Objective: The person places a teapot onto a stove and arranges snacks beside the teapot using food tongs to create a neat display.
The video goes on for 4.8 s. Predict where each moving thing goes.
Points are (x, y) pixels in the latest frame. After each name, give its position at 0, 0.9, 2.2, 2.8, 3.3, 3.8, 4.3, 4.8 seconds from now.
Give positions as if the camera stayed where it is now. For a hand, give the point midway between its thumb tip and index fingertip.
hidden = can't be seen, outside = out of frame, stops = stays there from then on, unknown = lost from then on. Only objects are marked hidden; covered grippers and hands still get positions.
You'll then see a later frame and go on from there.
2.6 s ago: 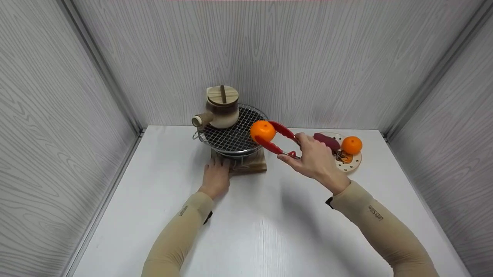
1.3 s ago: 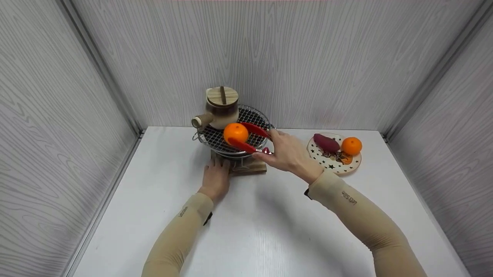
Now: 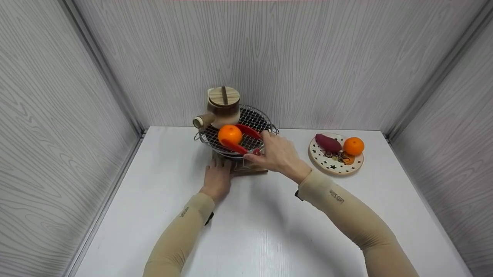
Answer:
red food tongs: (254, 146) (255, 145) (267, 143) (274, 144) (280, 145) (288, 144) (293, 147) (299, 147)
right hand: (251, 146) (252, 145) (263, 142) (268, 142) (276, 142) (283, 142) (288, 144) (293, 145)

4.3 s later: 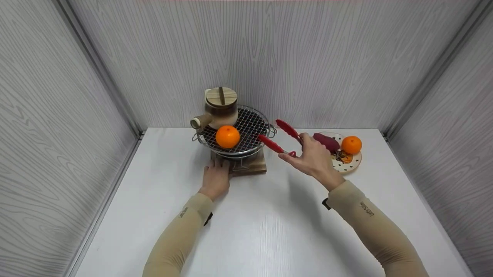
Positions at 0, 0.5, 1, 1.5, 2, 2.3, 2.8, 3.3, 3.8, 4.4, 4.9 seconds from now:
red food tongs: (291, 146) (297, 146) (303, 148) (309, 149) (314, 151) (317, 152) (324, 153) (331, 154) (340, 155) (352, 158) (360, 158)
right hand: (286, 144) (291, 144) (297, 146) (303, 147) (309, 149) (312, 148) (318, 150) (326, 152) (336, 155) (347, 158) (355, 157)

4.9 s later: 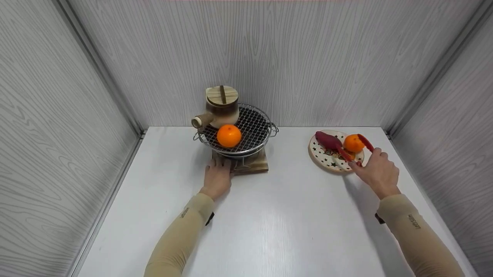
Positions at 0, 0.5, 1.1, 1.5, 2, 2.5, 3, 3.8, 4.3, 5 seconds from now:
orange mandarin: (354, 143) (354, 143) (354, 143) (354, 143) (354, 143) (353, 143) (353, 140) (351, 136) (346, 133) (336, 129)
red food tongs: (363, 156) (370, 156) (372, 156) (370, 155) (367, 155) (366, 155) (366, 154) (365, 151) (361, 149) (354, 146)
right hand: (358, 156) (366, 156) (367, 156) (366, 155) (363, 154) (362, 154) (362, 153) (362, 151) (358, 148) (349, 145)

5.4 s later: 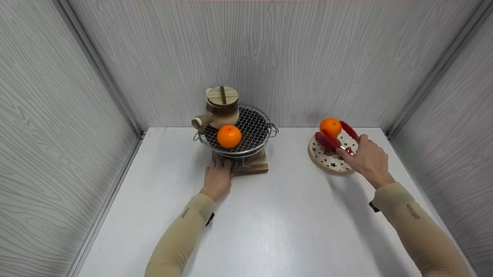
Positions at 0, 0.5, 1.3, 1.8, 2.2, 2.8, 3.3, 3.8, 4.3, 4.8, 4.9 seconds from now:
orange mandarin: (330, 128) (324, 126) (312, 123) (305, 121) (296, 122) (282, 125) (273, 128) (266, 130) (261, 131) stops
red food tongs: (349, 145) (344, 143) (333, 141) (327, 139) (321, 140) (309, 141) (301, 143) (294, 144) (288, 142) (284, 142) (284, 142)
right hand: (345, 143) (339, 142) (329, 139) (323, 138) (315, 138) (303, 140) (296, 141) (289, 142) (283, 140) (279, 140) (279, 141)

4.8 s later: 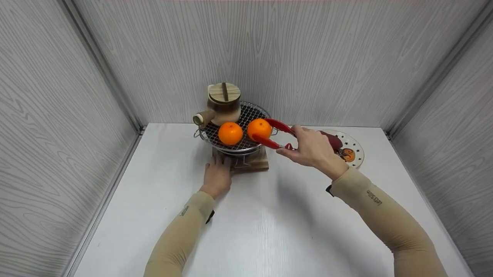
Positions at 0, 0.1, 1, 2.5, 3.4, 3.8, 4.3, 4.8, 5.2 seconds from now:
red food tongs: (286, 141) (285, 141) (283, 142) (302, 137) (313, 138) (318, 139) (325, 139) (332, 142) (334, 143)
right hand: (281, 139) (281, 139) (279, 139) (295, 136) (307, 139) (313, 139) (321, 138) (327, 140) (330, 141)

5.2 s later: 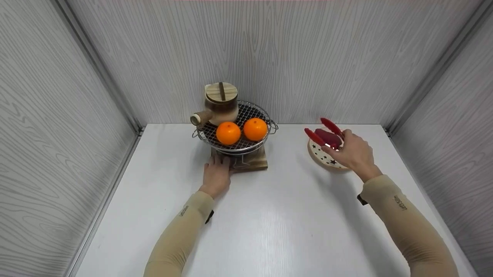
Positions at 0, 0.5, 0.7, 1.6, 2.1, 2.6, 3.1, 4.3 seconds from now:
red food tongs: (333, 141) (338, 143) (341, 146) (347, 150) stops
right hand: (328, 139) (334, 142) (337, 144) (344, 149) stops

